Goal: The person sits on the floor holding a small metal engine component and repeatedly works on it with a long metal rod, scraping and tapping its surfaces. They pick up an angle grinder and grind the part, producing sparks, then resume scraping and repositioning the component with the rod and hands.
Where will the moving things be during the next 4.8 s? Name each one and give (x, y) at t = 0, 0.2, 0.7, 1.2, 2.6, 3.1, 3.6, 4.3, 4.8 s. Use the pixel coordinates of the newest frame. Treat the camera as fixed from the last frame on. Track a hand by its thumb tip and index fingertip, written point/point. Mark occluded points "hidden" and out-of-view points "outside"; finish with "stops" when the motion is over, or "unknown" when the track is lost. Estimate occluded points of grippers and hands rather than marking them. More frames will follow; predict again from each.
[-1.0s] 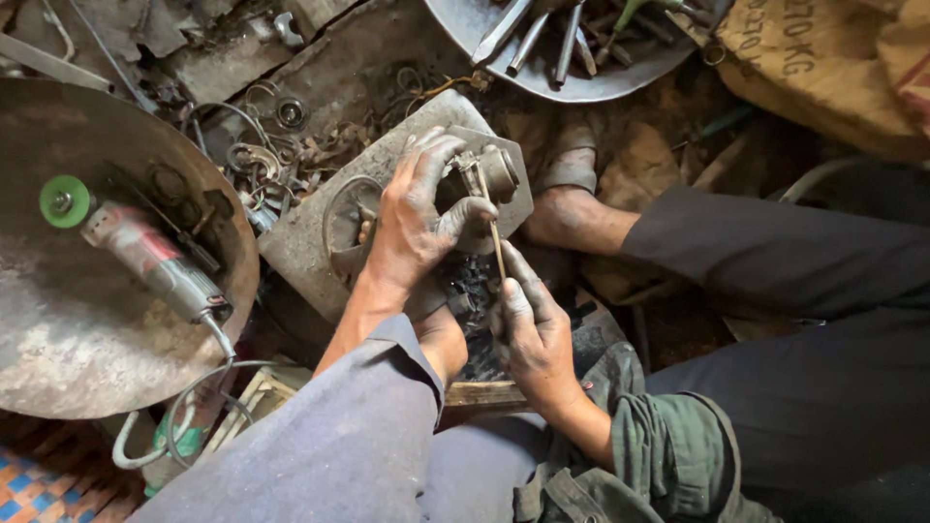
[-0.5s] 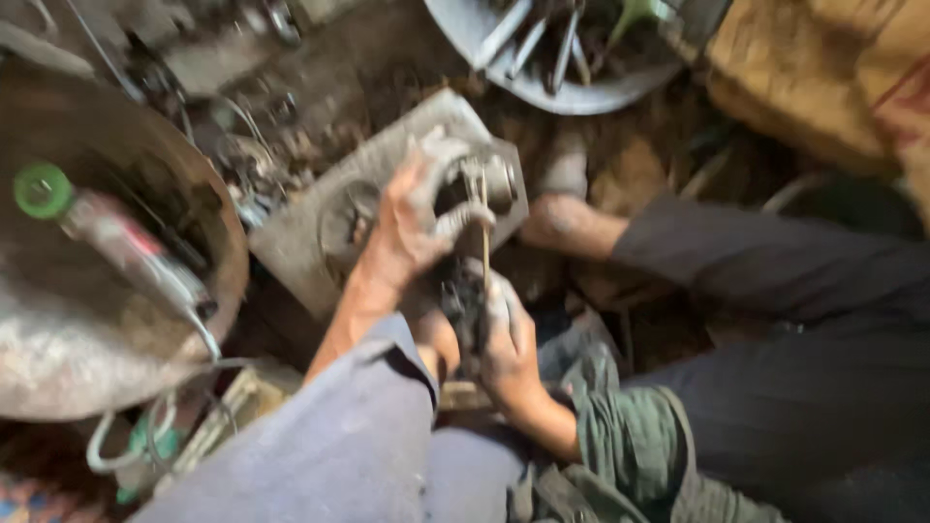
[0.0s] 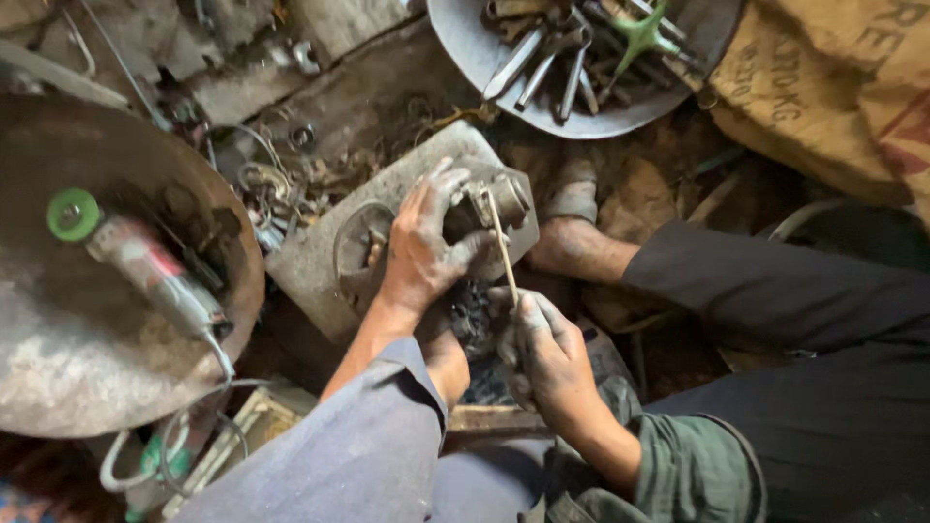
small metal engine component: (487, 205) (482, 212) (489, 216) (488, 217) hidden hidden hidden (544, 250) (546, 250)
long metal rod with dark handle (screwdriver): (509, 273) (496, 221) (546, 277) (545, 272) hidden hidden (587, 280) (561, 295) (625, 255)
left hand: (501, 238)/(467, 176) (487, 233)/(460, 187) (502, 259)/(469, 189) (488, 261)/(463, 191) unknown
right hand: (533, 292)/(504, 293) (512, 259)/(491, 278) (572, 328)/(567, 279) (564, 323)/(553, 268) unknown

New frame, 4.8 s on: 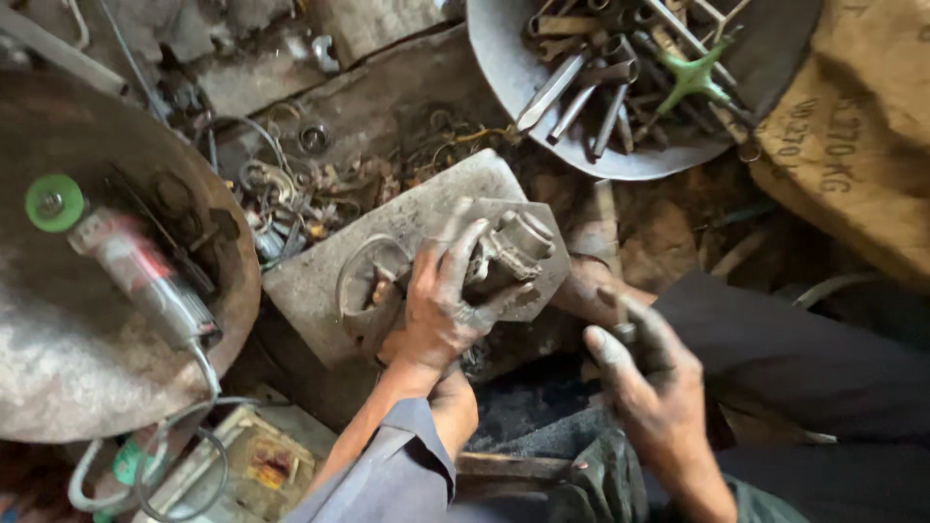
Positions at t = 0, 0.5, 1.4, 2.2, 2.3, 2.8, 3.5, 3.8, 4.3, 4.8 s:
small metal engine component: (509, 251) (515, 247) (508, 267) (530, 271) (528, 268) (525, 272) (542, 273) (525, 287) (519, 287) (517, 290)
long metal rod with dark handle (screwdriver): (612, 269) (573, 208) (554, 257) (561, 275) (559, 274) (576, 260) (584, 252) (550, 276) stops
left hand: (522, 288)/(480, 217) (500, 287)/(479, 234) (515, 176)/(507, 158) (531, 226)/(540, 212) (530, 226)/(532, 206) (546, 318)/(539, 224) (564, 308)/(533, 231) (573, 326)/(547, 221) (526, 328)/(519, 238) (528, 329)/(524, 246)
right hand: (594, 335)/(603, 294) (561, 260)/(562, 234) (551, 276)/(537, 298) (556, 303)/(541, 317) (553, 302)/(540, 317) (553, 293)/(547, 274) (564, 310)/(553, 300) (541, 308)/(525, 312) (551, 314)/(535, 313) (549, 318)/(533, 308)

